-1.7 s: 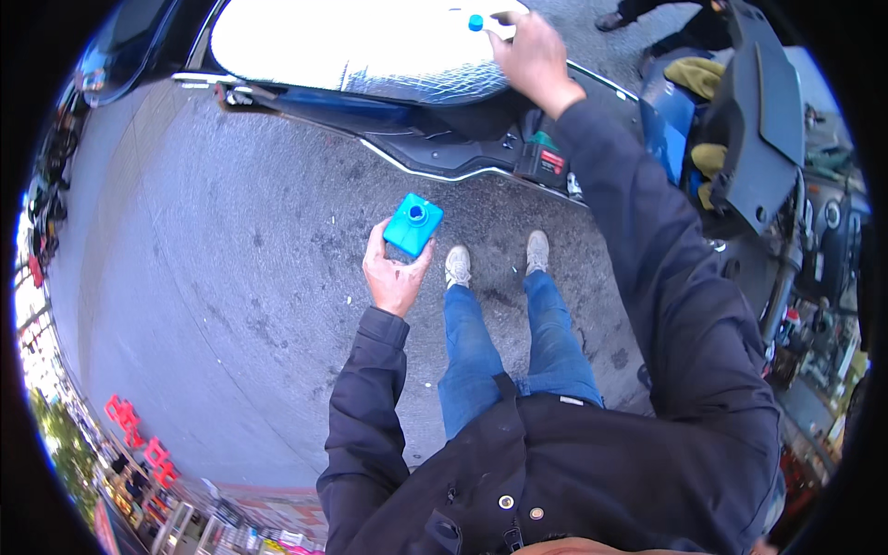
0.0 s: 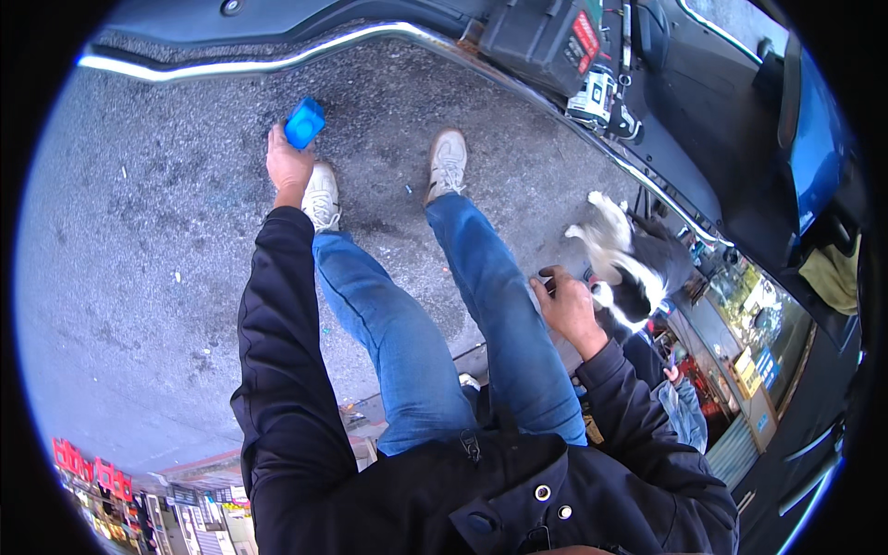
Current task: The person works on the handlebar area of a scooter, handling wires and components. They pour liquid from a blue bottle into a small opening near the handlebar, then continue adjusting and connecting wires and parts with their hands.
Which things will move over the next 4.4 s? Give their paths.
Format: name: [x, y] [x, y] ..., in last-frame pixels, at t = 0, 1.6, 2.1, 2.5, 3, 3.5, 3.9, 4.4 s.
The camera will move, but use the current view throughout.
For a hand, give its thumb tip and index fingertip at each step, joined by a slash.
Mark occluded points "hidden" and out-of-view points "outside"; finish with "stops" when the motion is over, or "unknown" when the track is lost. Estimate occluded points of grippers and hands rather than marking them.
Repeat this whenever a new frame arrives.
blue plastic bottle: [304, 125] hidden hidden [661, 425] stops

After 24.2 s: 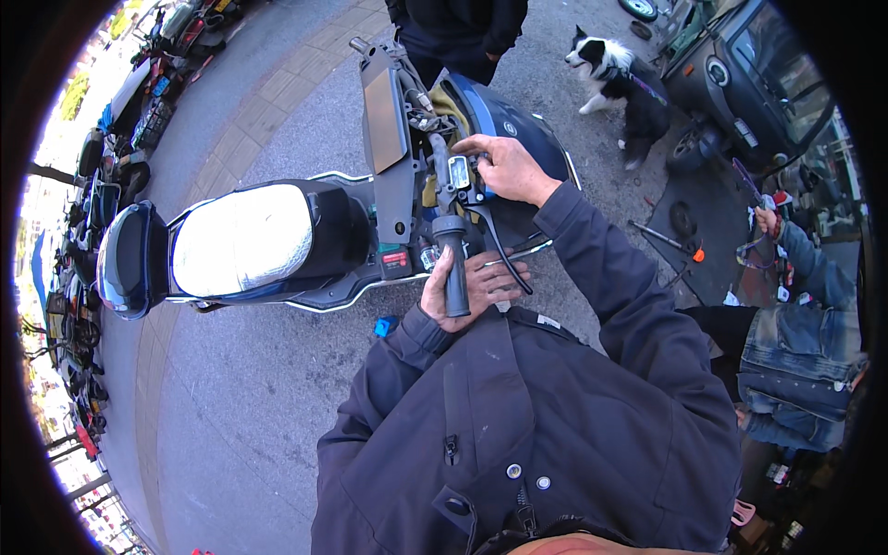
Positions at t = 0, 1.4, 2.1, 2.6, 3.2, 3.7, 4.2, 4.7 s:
scooter handlebar with black grip: [448, 228] [447, 227] [450, 227] [439, 236] [436, 241] [438, 240] stops
left hand: [442, 243]/[510, 251] [442, 242]/[509, 251] [442, 244]/[509, 252] [397, 219]/[396, 215] [452, 188]/[434, 162] [450, 189]/[441, 167] [451, 197]/[441, 170] [454, 197]/[443, 172]
right hand: [480, 159]/[457, 150] [480, 158]/[458, 150] [484, 159]/[458, 149] [477, 163]/[452, 153] [467, 172]/[448, 148] [497, 142]/[483, 135] [475, 187]/[455, 181] [461, 169]/[443, 163]

